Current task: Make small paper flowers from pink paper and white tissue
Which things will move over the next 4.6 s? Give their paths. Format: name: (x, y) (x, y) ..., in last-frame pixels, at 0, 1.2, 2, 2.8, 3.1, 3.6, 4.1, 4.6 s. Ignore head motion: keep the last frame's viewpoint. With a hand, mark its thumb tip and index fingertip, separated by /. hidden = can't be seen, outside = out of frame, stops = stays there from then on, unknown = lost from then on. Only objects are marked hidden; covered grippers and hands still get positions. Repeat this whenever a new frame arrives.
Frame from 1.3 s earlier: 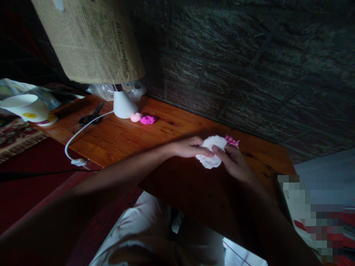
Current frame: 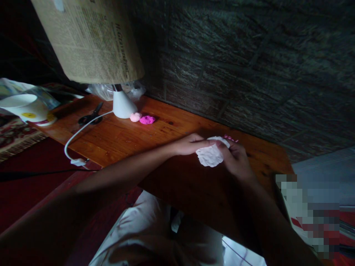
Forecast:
stack of white tissue rounds: (211, 153) (208, 155) (208, 154) (212, 150) (209, 153) (218, 146) (214, 152) (213, 151)
left hand: (218, 143)/(205, 155) (215, 143)/(206, 149) (215, 151)/(207, 154) (215, 142)/(202, 149) (216, 144)/(203, 150) (216, 144)/(205, 153) (214, 147)/(206, 154) (215, 141)/(202, 146)
right hand: (214, 142)/(211, 149) (217, 140)/(213, 154) (212, 141)/(210, 145) (218, 137)/(216, 141) (212, 142)/(211, 140) (223, 135)/(221, 136) (213, 142)/(211, 143) (213, 140)/(211, 143)

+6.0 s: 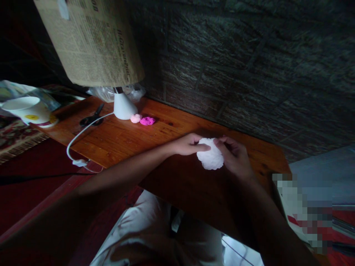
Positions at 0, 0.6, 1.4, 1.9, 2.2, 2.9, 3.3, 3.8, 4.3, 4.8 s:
stack of white tissue rounds: (211, 154) (203, 152) (200, 148) (199, 143) (192, 133) (186, 129) (187, 131) hidden hidden hidden
small white tissue piece: hidden hidden hidden hidden (199, 146) (210, 140) (210, 139) (206, 141) (206, 139) (209, 138)
left hand: (211, 151)/(205, 153) (210, 148)/(207, 148) (213, 141)/(198, 146) (212, 132)/(200, 141) (203, 122)/(194, 132) (193, 116)/(187, 127) (193, 124)/(189, 129) (207, 133)/(195, 143) (210, 137)/(201, 140) (210, 138)/(201, 141)
right hand: (213, 140)/(212, 146) (210, 143)/(212, 153) (200, 147)/(200, 158) (200, 142)/(199, 152) (198, 145)/(197, 154) (215, 136)/(211, 147) (212, 138)/(209, 142) (206, 140)/(203, 140) (201, 142)/(196, 145) (205, 140)/(200, 145)

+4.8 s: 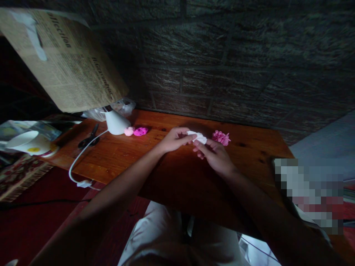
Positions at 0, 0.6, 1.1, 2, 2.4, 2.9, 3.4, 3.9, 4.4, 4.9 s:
stack of white tissue rounds: hidden (174, 132) (174, 132) (174, 132) (174, 132) (174, 132) (178, 132) (185, 129) stops
small white tissue piece: (199, 137) (183, 116) (198, 138) (196, 147) (199, 142) (197, 139) (200, 142) (194, 144) (196, 146) (202, 141)
left hand: (198, 137)/(192, 141) (183, 115)/(180, 125) (199, 140)/(196, 143) (200, 143)/(193, 149) (204, 147)/(198, 154) (201, 141)/(194, 150) (184, 133)/(181, 130) (194, 136)/(190, 130) (193, 142)/(193, 135) (190, 131)/(190, 127)
right hand: (194, 140)/(192, 145) (208, 130)/(203, 135) (199, 138)/(198, 141) (198, 142)/(203, 154) (199, 139)/(206, 152) (199, 137)/(203, 150) (199, 138)/(201, 140) (194, 143)/(194, 143) (193, 144)/(194, 145) (197, 137)/(197, 140)

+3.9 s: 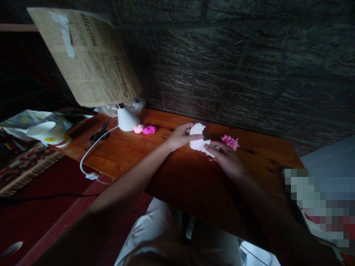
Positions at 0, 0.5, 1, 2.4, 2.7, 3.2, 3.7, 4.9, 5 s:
stack of white tissue rounds: (197, 132) (195, 135) (194, 134) (189, 134) (186, 131) (185, 135) stops
small white tissue piece: (203, 146) (205, 149) (212, 144) (210, 147) (211, 145) (212, 141) stops
left hand: (204, 138)/(200, 132) (203, 145)/(202, 138) (200, 133)/(199, 129) (193, 135)/(190, 127) (201, 134)/(199, 129) (210, 142)/(209, 135) (208, 142)/(211, 140) (212, 142)/(210, 136) (211, 142)/(209, 136)
right hand: (204, 146)/(203, 146) (203, 147)/(203, 148) (208, 140)/(207, 143) (206, 142)/(203, 151) (209, 141)/(208, 145) (210, 142)/(211, 139) (211, 141)/(211, 140) (211, 144)/(212, 146) (210, 145)/(212, 147)

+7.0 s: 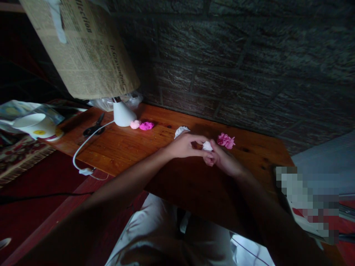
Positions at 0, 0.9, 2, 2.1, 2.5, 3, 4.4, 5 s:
small white tissue piece: (207, 146) (209, 147) (209, 147) (207, 151) (204, 154) (202, 148) (201, 152) (203, 147)
left hand: (209, 157)/(210, 148) (211, 161)/(215, 142) (210, 140)/(200, 152) (212, 148)/(198, 153) (212, 150)/(200, 157) (213, 142)/(202, 154) (211, 148)/(196, 154) (211, 139)/(198, 148)
right hand: (209, 140)/(207, 158) (204, 147)/(208, 158) (200, 149)/(208, 161) (201, 151)/(209, 161) (199, 155)/(206, 164) (198, 149)/(199, 159) (199, 153)/(206, 161) (201, 144)/(201, 156)

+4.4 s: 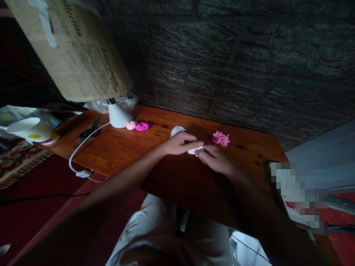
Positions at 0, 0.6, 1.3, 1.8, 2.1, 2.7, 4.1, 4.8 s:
small white tissue piece: (196, 150) (197, 145) (196, 148) (199, 146) (197, 144) (198, 144) (197, 143) (200, 142)
left hand: (204, 146)/(191, 152) (204, 137)/(193, 147) (204, 134)/(196, 149) (206, 141)/(198, 151) (204, 140)/(198, 149) (205, 139)/(198, 148) (204, 135)/(199, 144) (202, 142)/(193, 149)
right hand: (194, 151)/(201, 159) (195, 142)/(196, 154) (197, 140)/(200, 156) (199, 139)/(203, 154) (199, 138)/(198, 153) (199, 135)/(197, 150) (197, 135)/(196, 149) (206, 133)/(201, 149)

